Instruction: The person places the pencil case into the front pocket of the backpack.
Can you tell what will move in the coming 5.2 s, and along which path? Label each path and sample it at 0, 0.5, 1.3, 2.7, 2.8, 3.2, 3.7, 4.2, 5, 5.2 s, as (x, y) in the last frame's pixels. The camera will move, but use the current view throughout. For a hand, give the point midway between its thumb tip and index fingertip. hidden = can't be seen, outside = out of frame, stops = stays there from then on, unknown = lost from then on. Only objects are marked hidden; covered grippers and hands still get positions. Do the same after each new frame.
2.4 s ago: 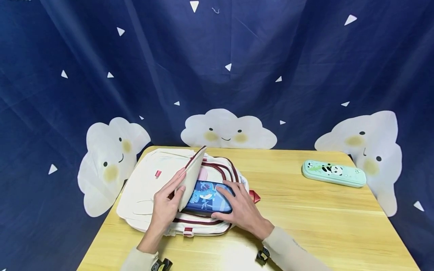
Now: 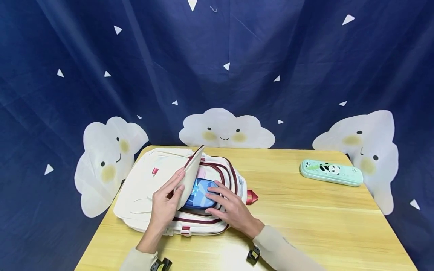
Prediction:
right hand: (204, 206) (199, 205) (202, 205) (202, 204) (202, 204) (203, 205) (218, 204) (236, 199) (289, 187) (297, 185)

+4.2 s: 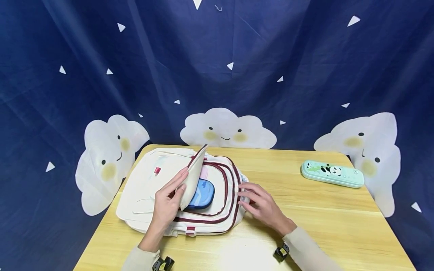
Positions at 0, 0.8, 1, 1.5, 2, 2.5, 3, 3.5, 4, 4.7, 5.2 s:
mint green panda pencil case: (332, 174) (332, 174) (332, 174) (332, 174) (332, 174) (332, 174) (332, 174) (332, 172) (330, 173) (316, 172) (303, 174)
right hand: (237, 199) (291, 188) (299, 186) (313, 183) (322, 180) (324, 177) (323, 175) (324, 174) (324, 175) (310, 175) (297, 176)

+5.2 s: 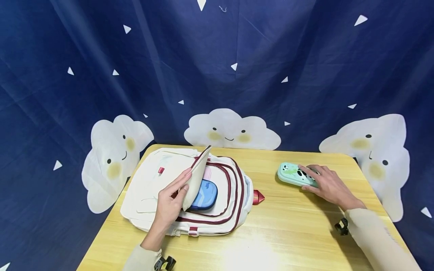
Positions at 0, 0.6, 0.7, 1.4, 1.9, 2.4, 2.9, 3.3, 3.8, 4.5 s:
mint green panda pencil case: (307, 176) (289, 175) (286, 175) (272, 172) (266, 172) (258, 171) (247, 171) (240, 174) (232, 172) (223, 172)
right hand: (301, 178) (283, 177) (281, 176) (267, 174) (260, 174) (253, 174) (242, 174) (234, 175) (227, 175) (218, 175)

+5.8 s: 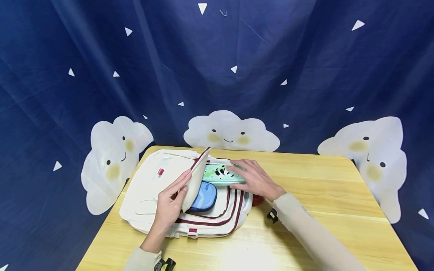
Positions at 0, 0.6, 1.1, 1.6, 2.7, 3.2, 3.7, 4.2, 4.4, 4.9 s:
right hand: (228, 177) (241, 177) (245, 178) (249, 179) (241, 179) (235, 179) stops

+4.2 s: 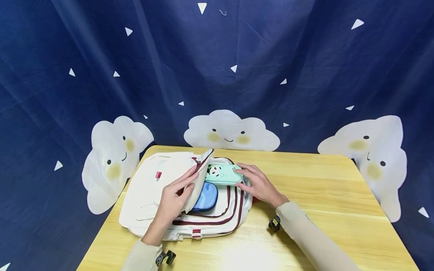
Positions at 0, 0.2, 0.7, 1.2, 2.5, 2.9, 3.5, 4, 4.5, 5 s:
left hand: (195, 180) (198, 176) (202, 170) (208, 164) (208, 164) (207, 166) (215, 170) stops
right hand: (234, 179) (234, 179) (233, 179) (234, 179) (234, 179) (234, 179) (230, 180) (225, 179) stops

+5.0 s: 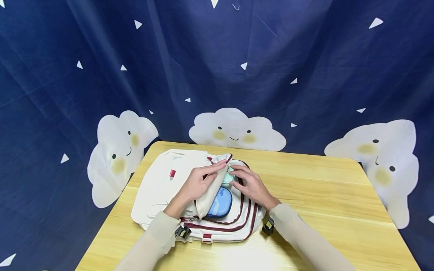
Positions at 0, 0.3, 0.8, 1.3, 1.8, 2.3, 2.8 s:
left hand: (221, 170) (222, 169) (221, 169) (230, 171) (232, 169) (216, 142) unknown
right hand: (228, 179) (228, 179) (229, 179) (246, 174) (267, 164) (288, 154) unknown

